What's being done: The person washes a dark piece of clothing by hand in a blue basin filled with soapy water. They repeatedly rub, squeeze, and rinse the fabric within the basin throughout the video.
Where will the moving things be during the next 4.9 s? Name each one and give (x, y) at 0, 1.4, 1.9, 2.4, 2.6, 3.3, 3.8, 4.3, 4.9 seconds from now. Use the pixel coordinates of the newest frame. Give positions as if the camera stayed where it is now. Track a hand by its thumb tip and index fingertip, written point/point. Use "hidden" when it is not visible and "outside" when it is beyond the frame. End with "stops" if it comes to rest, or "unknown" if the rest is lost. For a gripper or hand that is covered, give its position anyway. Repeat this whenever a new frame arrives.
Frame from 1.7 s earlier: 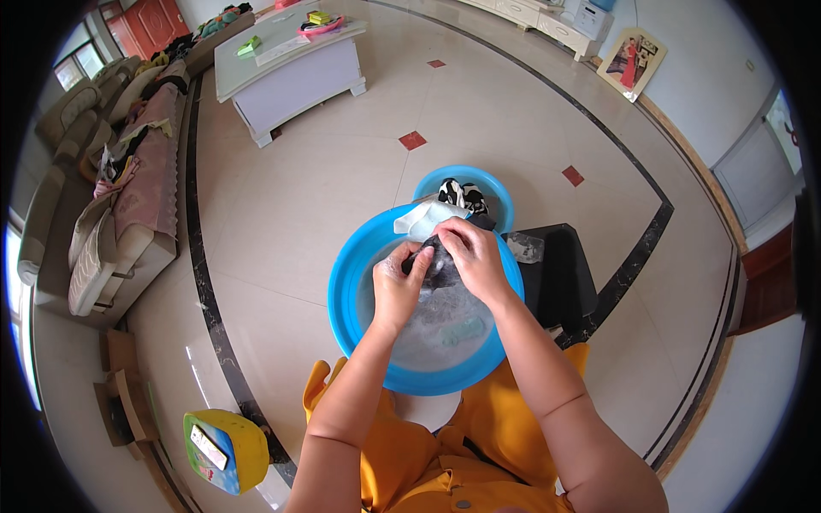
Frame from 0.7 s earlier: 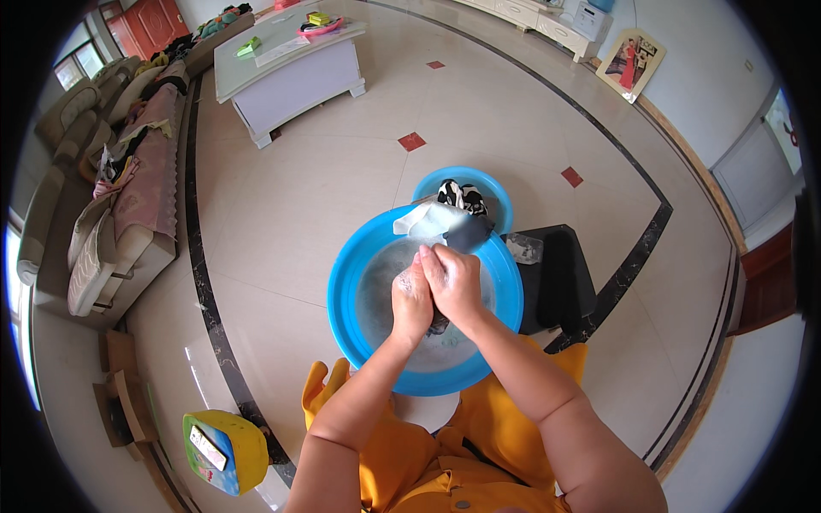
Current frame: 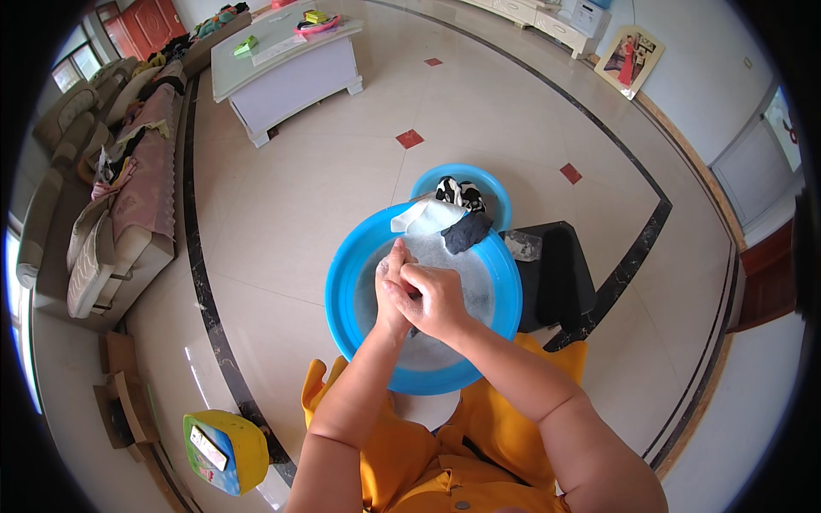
dark grey soapy garment: (412, 298) (450, 297) (437, 280) (426, 277) (407, 279) (435, 288) (412, 282) (437, 285) (425, 278)
left hand: (398, 244)/(406, 266) (433, 256)/(451, 256) (413, 246)/(425, 271) (399, 252)/(402, 265) (394, 256)/(400, 262) (413, 255)/(437, 257) (391, 247)/(407, 261) (417, 253)/(435, 259) (389, 244)/(409, 249)
right hand: (389, 282)/(408, 291) (441, 238)/(446, 237) (454, 236)/(455, 234) (442, 250)/(441, 248) (409, 281)/(413, 279) (428, 252)/(435, 246) (395, 286)/(409, 284) (434, 245)/(442, 240) (421, 273)/(429, 259)

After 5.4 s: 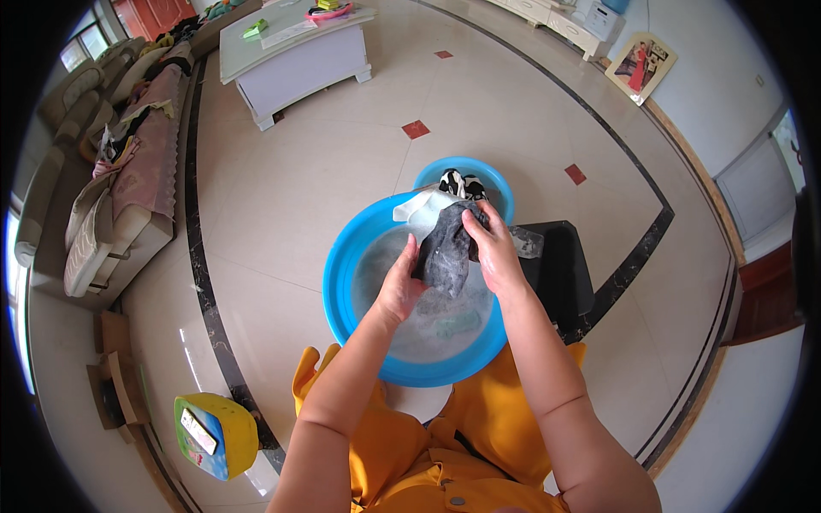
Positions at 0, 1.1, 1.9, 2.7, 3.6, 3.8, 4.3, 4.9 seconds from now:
dark grey soapy garment: (445, 251) (424, 268) (403, 271) (424, 243) (423, 243) (428, 251) (422, 249) (429, 252)
left hand: (408, 236)/(436, 240) (409, 252)/(434, 253) (379, 234)/(399, 255) (392, 236)/(401, 228) (417, 242)/(399, 227) (422, 244)/(411, 236) (418, 240)/(410, 234) (418, 237)/(403, 242)
right hand: (467, 210)/(462, 205) (413, 262)/(421, 252) (393, 280)/(407, 273) (445, 230)/(441, 222) (439, 231)/(443, 212) (441, 236)/(435, 216) (437, 235)/(447, 227) (447, 225)/(458, 219)

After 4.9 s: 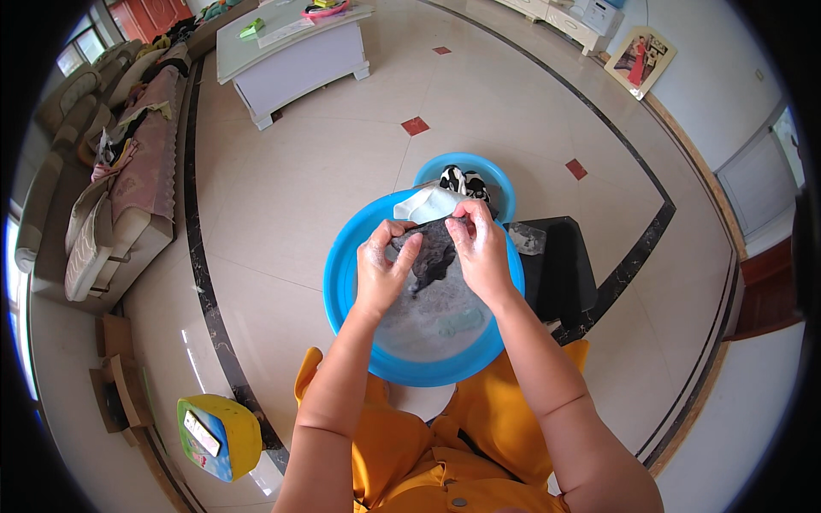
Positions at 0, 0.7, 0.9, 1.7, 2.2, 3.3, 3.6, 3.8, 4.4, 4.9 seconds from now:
left hand: (418, 235)/(402, 241) (404, 230)/(414, 227) (423, 238)/(422, 233) (421, 241)/(419, 233) (413, 233)/(413, 229) (419, 235)/(424, 229) (424, 233)/(430, 224) (423, 236)/(426, 228) stops
right hand: (447, 223)/(458, 217) (436, 230)/(442, 223) (438, 229)/(446, 224) (435, 236)/(441, 229) (435, 233)/(447, 223) (449, 221)/(453, 216) (450, 218)/(450, 217) (444, 224)/(448, 220) (434, 237)/(441, 230) (450, 219)/(451, 218)

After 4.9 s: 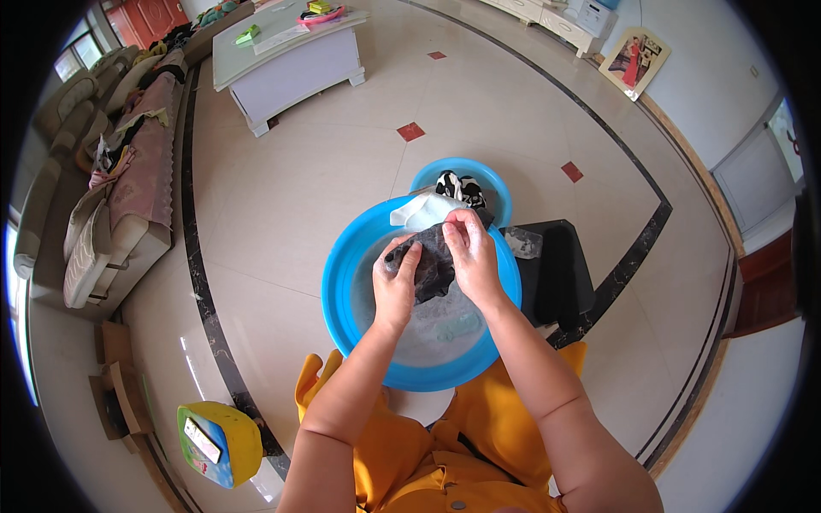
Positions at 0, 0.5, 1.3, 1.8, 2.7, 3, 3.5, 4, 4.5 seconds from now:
dark grey soapy garment: (430, 263) (424, 251) (418, 267) (427, 284) (441, 247) (425, 248) (421, 262) (428, 275) (425, 278)
left hand: (418, 246)/(421, 240) (408, 244)/(403, 230) (387, 231)/(399, 243) (409, 249)/(426, 267) (425, 241)/(437, 234) (405, 234)/(413, 224) (398, 236)/(409, 240) (416, 250)/(426, 261) (405, 237)/(419, 248)
right hand: (447, 225)/(448, 224) (441, 228)/(443, 232) (424, 246)/(431, 246) (422, 249)/(428, 245) (454, 219)/(451, 214) (451, 226)/(441, 213) (427, 239)/(435, 240) (425, 245)/(434, 248) (423, 248)/(427, 243)

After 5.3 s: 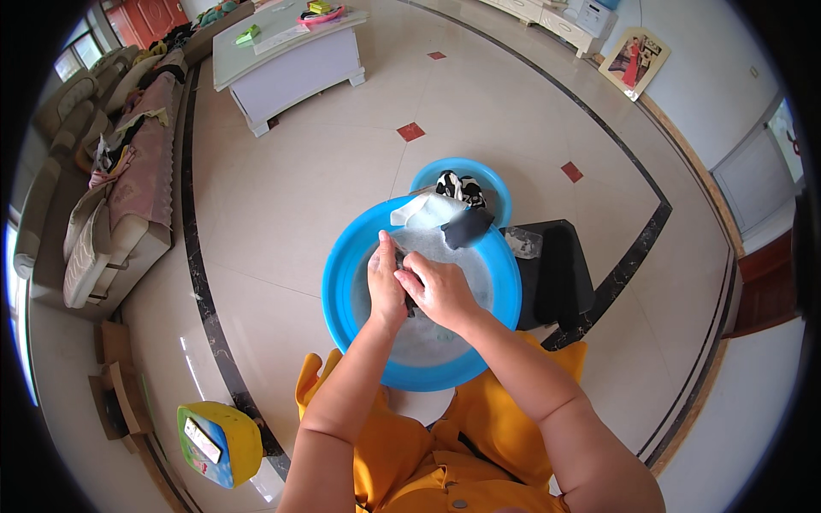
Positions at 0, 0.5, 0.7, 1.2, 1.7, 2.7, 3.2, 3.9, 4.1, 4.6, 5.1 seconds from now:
dark grey soapy garment: (405, 282) (432, 283) (428, 274) (416, 301) (424, 295) (438, 273) (420, 283) (438, 293) (423, 309) (422, 309) (436, 289)
left hand: (381, 231)/(401, 252) (413, 244)/(432, 259) (401, 237)/(415, 249) (398, 237)/(411, 253) (407, 246)/(430, 257) (418, 249)/(427, 264) (394, 243)/(414, 263) (425, 258)/(439, 278) (403, 249)/(420, 264) (405, 248)/(422, 264) (417, 253)/(439, 263)
right hand: (401, 274)/(411, 271) (437, 235)/(437, 236) (442, 233)/(438, 225) (403, 270)/(409, 265) (420, 253)/(426, 246) (446, 229)/(448, 228) (401, 272)/(412, 269) (436, 241)/(440, 246) (410, 265)/(418, 267) (407, 268)/(417, 261) (434, 237)/(442, 232)

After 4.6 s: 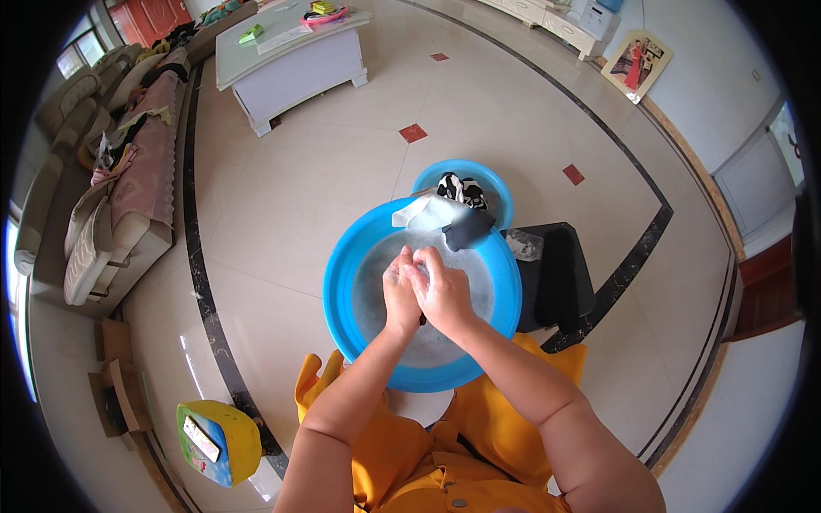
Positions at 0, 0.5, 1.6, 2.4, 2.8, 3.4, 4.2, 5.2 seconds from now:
dark grey soapy garment: (422, 310) (436, 291) (428, 265) (405, 282) (424, 295) (400, 276) (409, 280) (405, 262)
left hand: (405, 249)/(423, 265) (417, 254)/(440, 265) (428, 263)/(426, 257) (385, 242)/(402, 257) (408, 253)/(426, 254) (388, 242)/(401, 258) (399, 249)/(411, 240) (379, 241)/(381, 249)
right hand: (407, 270)/(418, 263) (435, 239)/(443, 234) (444, 237)/(447, 234) (389, 289)/(406, 274) (415, 255)/(429, 249) (390, 288)/(403, 282) (397, 279)/(409, 274) (430, 267)/(428, 258)

